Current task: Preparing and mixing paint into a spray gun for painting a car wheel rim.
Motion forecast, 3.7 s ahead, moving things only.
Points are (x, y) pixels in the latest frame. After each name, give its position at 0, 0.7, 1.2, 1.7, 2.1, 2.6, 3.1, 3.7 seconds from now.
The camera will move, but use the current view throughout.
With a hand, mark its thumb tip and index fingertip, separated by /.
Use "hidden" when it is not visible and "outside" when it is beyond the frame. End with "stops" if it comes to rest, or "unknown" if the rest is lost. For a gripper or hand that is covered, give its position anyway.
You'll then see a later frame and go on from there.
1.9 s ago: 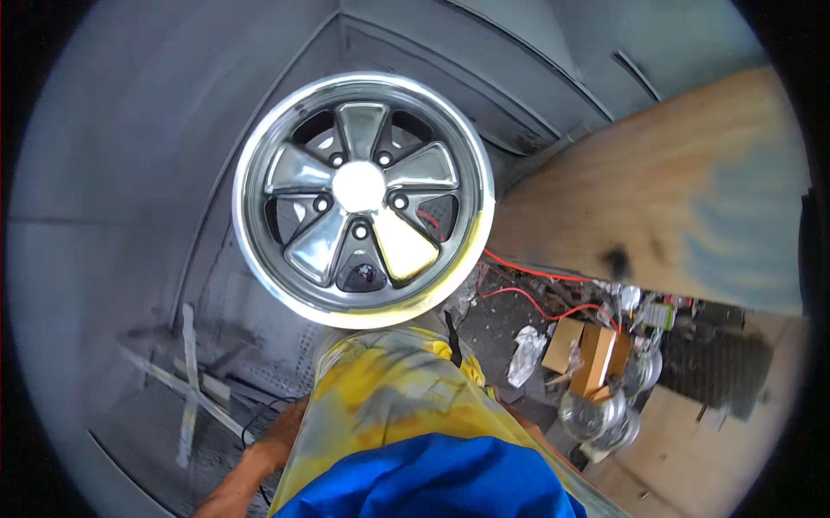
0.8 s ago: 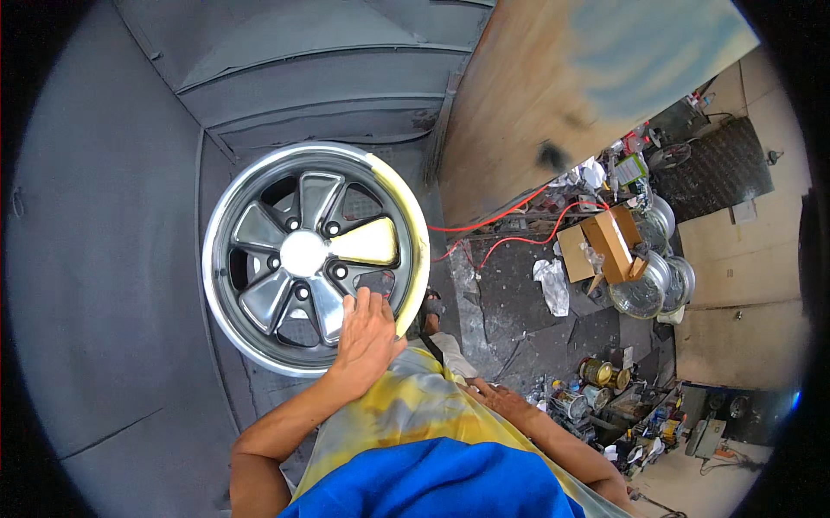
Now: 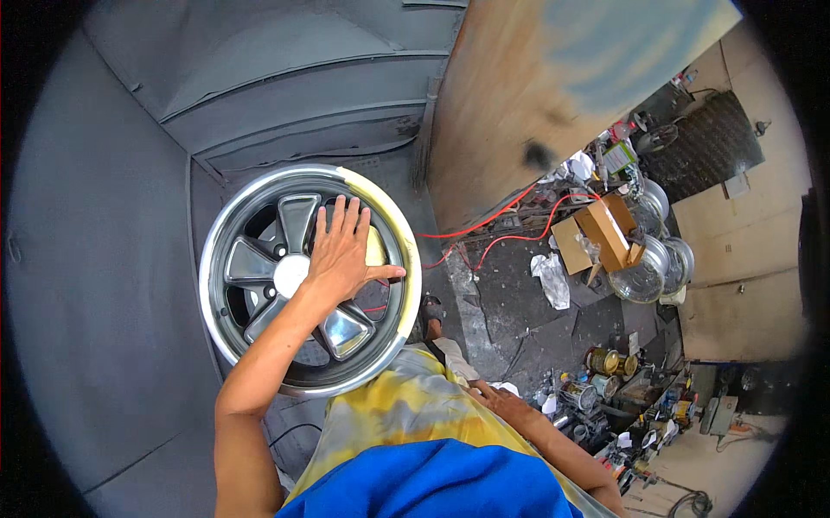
left hand: (401, 274)/(361, 209) (428, 372)/(405, 298) (449, 434)/(468, 416) (448, 438)/(471, 416) (447, 439)/(470, 420) (449, 437)/(469, 422) (318, 397)/(306, 384) (368, 383)/(364, 361)

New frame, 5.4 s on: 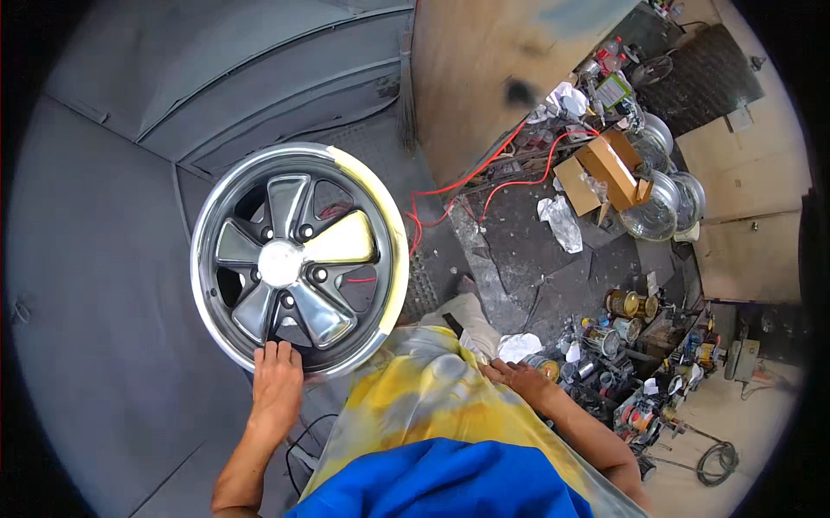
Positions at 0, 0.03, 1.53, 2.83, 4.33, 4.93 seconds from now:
left hand: (294, 378)/(295, 361) (290, 378)/(293, 361) (577, 284)/(564, 273) (676, 271)/(672, 272) (723, 257)/(724, 259) (733, 260)/(733, 260)
right hand: (499, 396)/(480, 368) (500, 396)/(483, 367) (602, 371)/(603, 370) (681, 293)/(678, 293) (726, 269)/(723, 270) (730, 269)/(730, 267)

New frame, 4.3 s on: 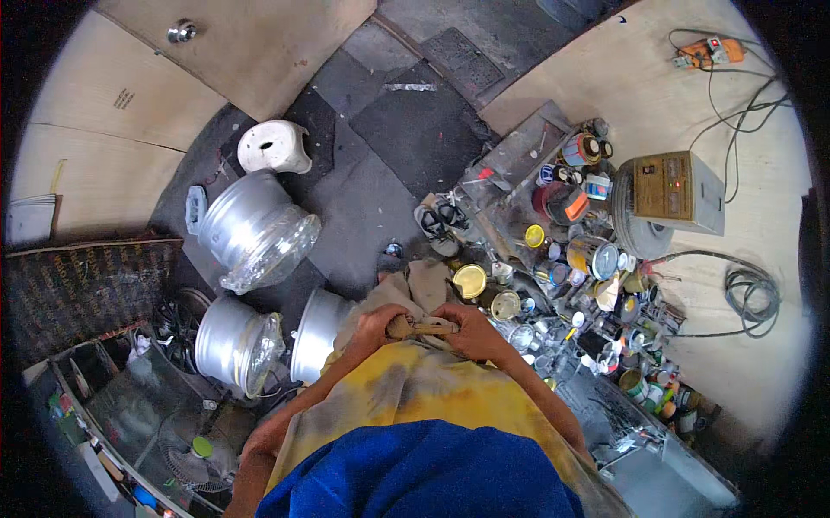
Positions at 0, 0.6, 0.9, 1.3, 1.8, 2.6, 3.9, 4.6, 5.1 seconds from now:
left hand: (408, 339)/(404, 312) (372, 226)/(364, 206) (370, 156)/(367, 148) (398, 89)/(400, 84) (446, 49)/(450, 57) (411, 63)/(420, 70) (403, 65)/(394, 81) (371, 114)/(362, 125) (493, 273)/(493, 272)
right hand: (440, 331)/(436, 314) (406, 233)/(392, 215) (407, 150)/(399, 137) (431, 100)/(431, 87) (433, 76)/(444, 70) (429, 68)/(419, 65) (433, 136)/(425, 134) (312, 208)/(310, 205) (304, 331)/(296, 322)

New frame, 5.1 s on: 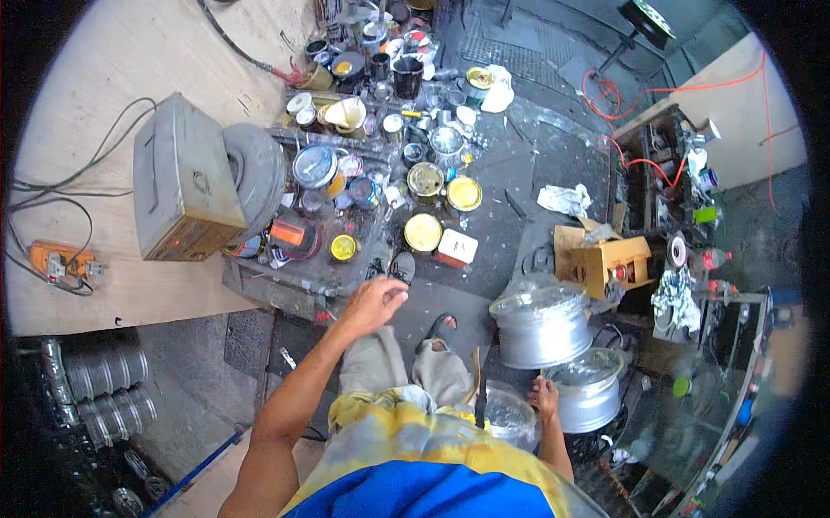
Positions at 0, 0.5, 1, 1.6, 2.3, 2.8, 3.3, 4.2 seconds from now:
small tin of black paint: (278, 164) (278, 164) (270, 177) (273, 88) outside (499, 37) (509, 82) (585, 147)
small round tin lid: hidden (273, 143) (263, 176) (260, 86) outside outside (528, 27) (603, 104)
left hand: (404, 295)/(403, 290) (301, 102)/(290, 103) (274, 182)/(261, 179) (297, 83)/(272, 103) outside (509, 33)/(482, 32) (523, 55)/(521, 54) (601, 114)/(600, 112)
right hand: (539, 376)/(535, 382) (516, 379)/(513, 387) (527, 409)/(526, 410) (518, 263)/(517, 270) (437, 21)/outside (463, 71)/(494, 35) (459, 107)/(506, 62) (547, 152)/(588, 121)

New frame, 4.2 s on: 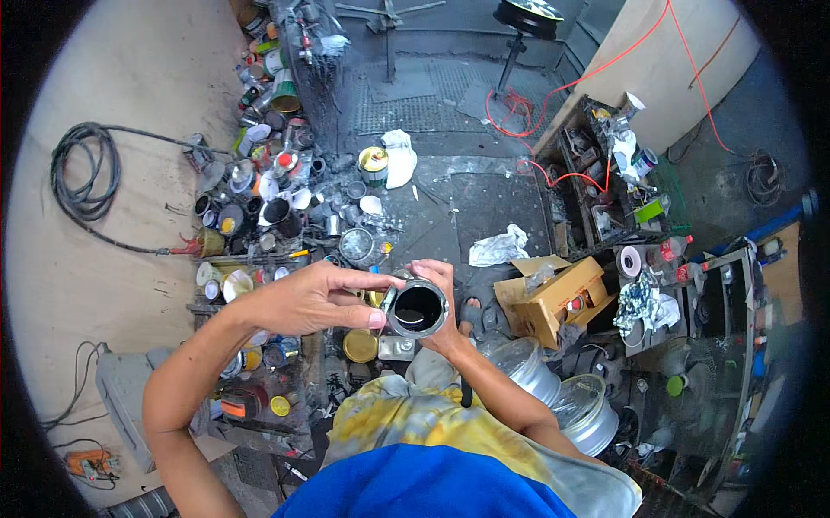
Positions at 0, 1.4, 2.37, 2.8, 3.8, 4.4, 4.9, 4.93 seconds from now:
small tin of black paint: (418, 308) (485, 117) (415, 52) (420, 42) (453, 78) (498, 79) (457, 133) (453, 140)
small round tin lid: (386, 302) (438, 125) (384, 52) (410, 29) (443, 83) (489, 84) (446, 143) (443, 149)
metal spray gun with cup and red hose: hidden hidden hidden hidden (603, 100) (613, 125) (603, 111) (599, 108)
left hand: (383, 323)/(404, 287) (419, 120)/(433, 125) (391, 52)/(377, 54) (423, 36)/(402, 23) (450, 91)/(442, 78) (498, 92)/(489, 79) (461, 146)/(437, 136) (459, 152)/(434, 144)
right hand: (388, 314)/(418, 268) (474, 139)/(475, 120) (418, 73)/(409, 56) (427, 59)/(410, 46) (506, 122)/(510, 117) (610, 154)/(618, 159) (601, 138)/(602, 146) (597, 137)/(599, 144)

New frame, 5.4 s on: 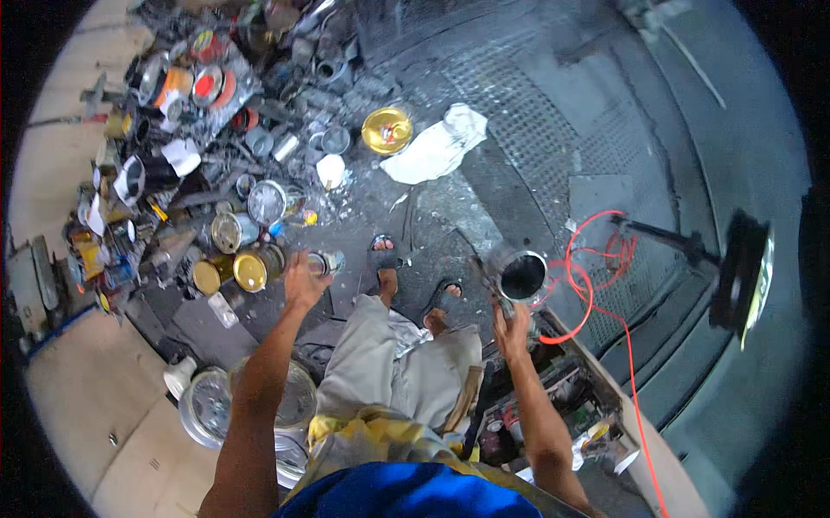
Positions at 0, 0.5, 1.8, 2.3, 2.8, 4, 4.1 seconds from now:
small tin of black paint: (326, 263) (316, 233) stops
small round tin lid: (315, 264) (314, 235) (314, 234) (319, 247) (315, 260) stops
metal spray gun with cup and red hose: (511, 285) (389, 213) (360, 204) (364, 209) (342, 218) outside outside
left hand: (329, 279)/(311, 254) (325, 242)/(309, 228) (322, 237)/(323, 233) (314, 260)/(317, 259) (308, 283)/(315, 277) (323, 277)/(321, 281) (324, 273)/(320, 277)
right hand: (497, 306)/(500, 296) (415, 229)/(408, 219) (390, 210)/(386, 202) (391, 216)/(388, 205) (366, 220)/(372, 209) outside outside

